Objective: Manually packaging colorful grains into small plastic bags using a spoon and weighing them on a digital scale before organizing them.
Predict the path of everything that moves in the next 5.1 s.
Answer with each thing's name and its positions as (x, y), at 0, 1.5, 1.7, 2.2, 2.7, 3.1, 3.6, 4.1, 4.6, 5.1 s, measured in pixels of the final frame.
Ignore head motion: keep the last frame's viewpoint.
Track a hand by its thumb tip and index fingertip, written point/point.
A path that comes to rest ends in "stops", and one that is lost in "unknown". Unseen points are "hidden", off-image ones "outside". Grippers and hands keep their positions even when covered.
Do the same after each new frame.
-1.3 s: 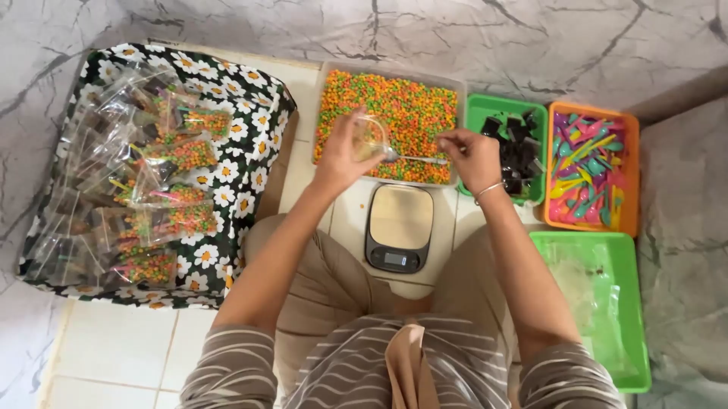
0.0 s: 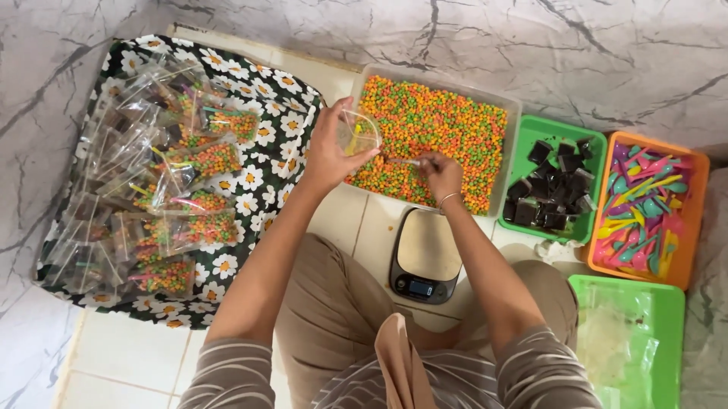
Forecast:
metal spoon: (404, 162) (454, 151) (465, 131) (388, 168) (417, 169) (487, 136) (469, 138) (445, 123) (403, 128) (423, 145)
small clear zip bag: (358, 134) (423, 144) (391, 126) (370, 117) (381, 125) (417, 138) (430, 142) (373, 93) (355, 93) (377, 105)
left hand: (381, 151)/(351, 97) (430, 170)/(425, 120) (408, 145)/(388, 99) (389, 137)/(366, 86) (396, 147)/(381, 97) (427, 154)/(414, 105) (440, 159)/(422, 111) (394, 102)/(360, 56) (382, 109)/(338, 51) (399, 124)/(366, 66)
right hand: (423, 162)/(418, 159) (485, 158)/(478, 153) (511, 154)/(504, 148) (415, 172)/(412, 169) (451, 171)/(449, 170) (537, 146)/(532, 143) (504, 150)/(500, 146) (478, 140)/(475, 133) (424, 135)/(421, 131) (455, 149)/(456, 148)

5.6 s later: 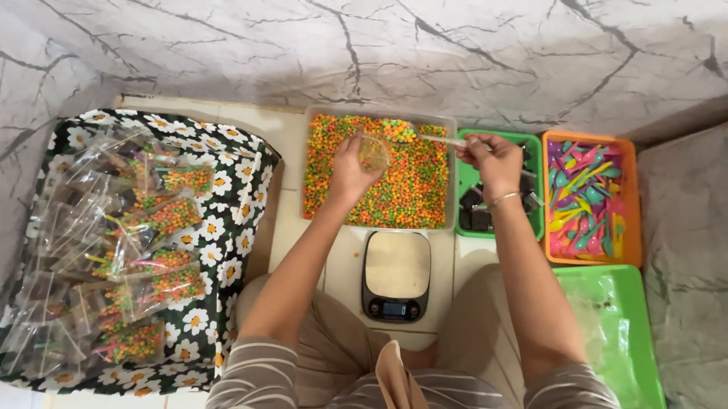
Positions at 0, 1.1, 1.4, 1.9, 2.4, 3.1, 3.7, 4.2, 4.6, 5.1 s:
metal spoon: (427, 136) (370, 191) (357, 207) (347, 190) (399, 174) (427, 144) (379, 191) (362, 210) (365, 206) (392, 191)
small clear zip bag: (373, 153) (319, 134) (308, 135) (306, 138) (331, 143) (387, 148) (328, 141) (317, 144) (316, 147) (322, 148)
left hand: (384, 167)/(361, 127) (344, 140)/(304, 111) (331, 140)/(290, 109) (331, 144)/(291, 109) (351, 152)/(320, 117) (403, 164)/(372, 128) (350, 148)/(315, 125) (338, 151)/(302, 125) (336, 155)/(302, 127) (341, 157)/(307, 124)
right hand: (473, 140)/(470, 137) (400, 193)/(396, 190) (384, 202)/(380, 200) (367, 191)/(366, 188) (429, 177)/(428, 178) (464, 157)/(460, 151) (409, 193)/(406, 190) (388, 205)/(387, 204) (390, 204)/(388, 200) (426, 189)/(424, 187)

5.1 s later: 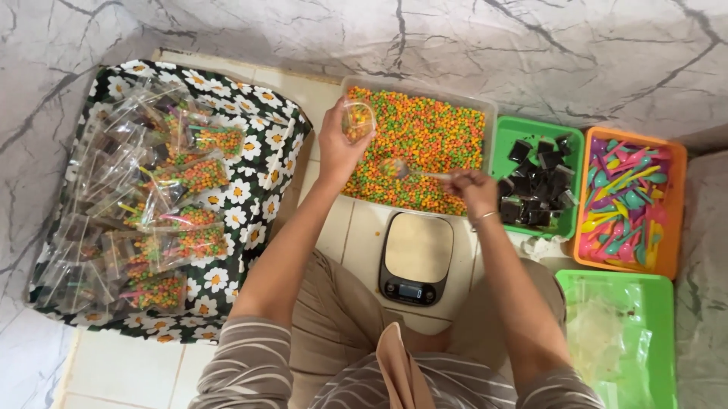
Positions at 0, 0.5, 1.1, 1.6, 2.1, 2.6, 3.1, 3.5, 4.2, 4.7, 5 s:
metal spoon: (421, 174) (464, 123) (435, 188) hidden hidden hidden hidden hidden hidden hidden (432, 189)
small clear zip bag: (357, 122) (414, 125) (421, 144) (462, 175) (454, 215) (445, 209) (439, 198) (436, 194) (450, 190) (445, 226) (423, 244)
left hand: (375, 133)/(345, 95) (426, 140)/(399, 102) (442, 146)/(409, 105) (441, 190)/(438, 179) (459, 219)/(444, 185) (457, 195)/(442, 191) (444, 179)/(432, 181) (441, 177)/(431, 178) (460, 197)/(454, 164) (448, 219)/(439, 185) (365, 222)/(358, 206)
right hand: (456, 176)/(454, 173) (500, 136)/(497, 129) (449, 188)/(463, 174) (462, 196)/(463, 183) (457, 224)/(460, 209) (454, 204)/(467, 185) (463, 188)/(463, 183) (461, 186)/(467, 174) (459, 187)/(463, 179) (450, 227)/(453, 218) (435, 247)/(439, 243)

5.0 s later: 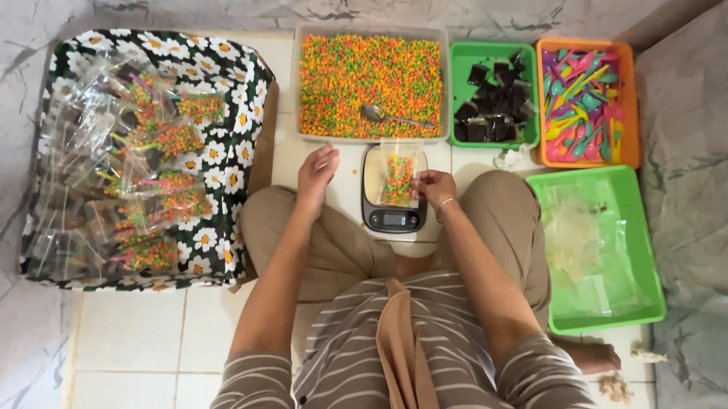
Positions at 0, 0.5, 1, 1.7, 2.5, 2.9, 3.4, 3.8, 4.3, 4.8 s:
small clear zip bag: (398, 176) (399, 178) (399, 178) (399, 178) (455, 152) (477, 119) (466, 67) (473, 61) (507, 86) (516, 101)
left hand: (337, 158)/(329, 147) (329, 160)/(320, 149) (324, 157)/(312, 144) (382, 172)/(371, 175) (448, 146)/(446, 146) (497, 138)/(473, 77) (485, 83)/(460, 34) (500, 77)/(468, 27) (512, 78)/(514, 65) (525, 93)/(525, 90)
right hand: (412, 182)/(415, 178) (427, 170)/(428, 166) (500, 142)/(497, 144) (496, 154)/(494, 155) (476, 157)/(481, 150) (483, 141)/(489, 135) (521, 100)/(525, 95) (496, 93)/(504, 87) (532, 88)/(531, 86) (535, 128)/(537, 127)

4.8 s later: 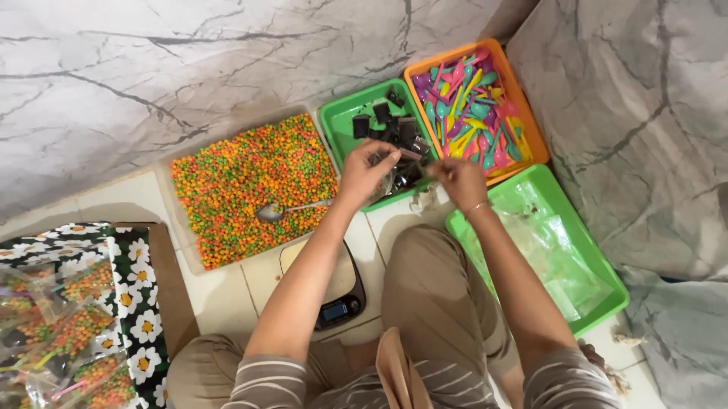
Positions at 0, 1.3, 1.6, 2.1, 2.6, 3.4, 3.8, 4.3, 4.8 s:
small clear zip bag: (392, 170) (392, 177) (388, 175) (398, 178) (390, 171) (398, 169) (398, 165) (381, 185) (367, 212)
dark chocolate sachet: hidden hidden hidden hidden hidden hidden (400, 159) (383, 179) (372, 204)
crumpled white tissue: (427, 201) (427, 161) (448, 181) (435, 168) (432, 200) (429, 211) stops
left hand: (397, 159)/(396, 155) (411, 166)/(409, 162) (398, 160)/(398, 158) (413, 165)/(413, 164) (398, 157)/(398, 155) (405, 155)/(400, 154) (415, 191)/(379, 151) (410, 203)/(378, 147) (397, 219)/(366, 161)
right hand: (430, 172)/(432, 169) (417, 176)/(424, 166) (441, 196)/(445, 183) (426, 183)/(435, 176) (426, 212)/(432, 203) (423, 159)/(424, 153) (416, 156)/(422, 142) (392, 176)/(397, 170) (364, 232)/(368, 214)

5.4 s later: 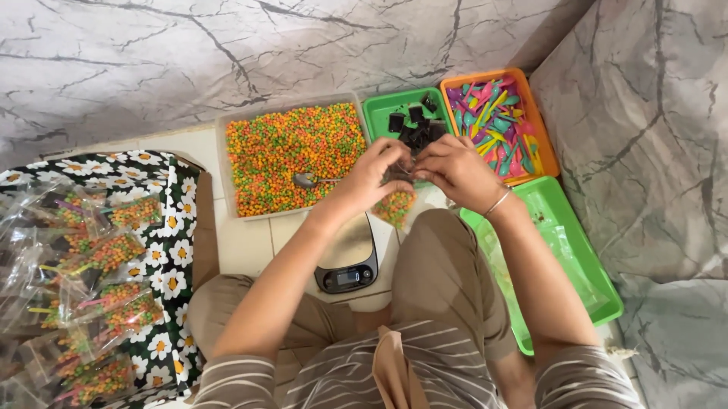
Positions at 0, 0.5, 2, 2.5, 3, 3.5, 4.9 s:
small clear zip bag: (397, 198) (402, 188) (407, 201) (399, 192) (400, 190) (397, 182) (122, 216)
left hand: (415, 191)/(408, 166) (415, 196)/(397, 176) (405, 174)/(403, 167) (399, 174)/(399, 166) (403, 173)/(400, 167) (391, 171)/(390, 165) (95, 216)/(96, 219)
right hand: (416, 176)/(419, 174) (419, 188)/(421, 178) (425, 175)/(422, 165) (414, 175)/(416, 165) (413, 173)/(414, 165) (410, 171)/(411, 162) (449, 189)/(456, 193)

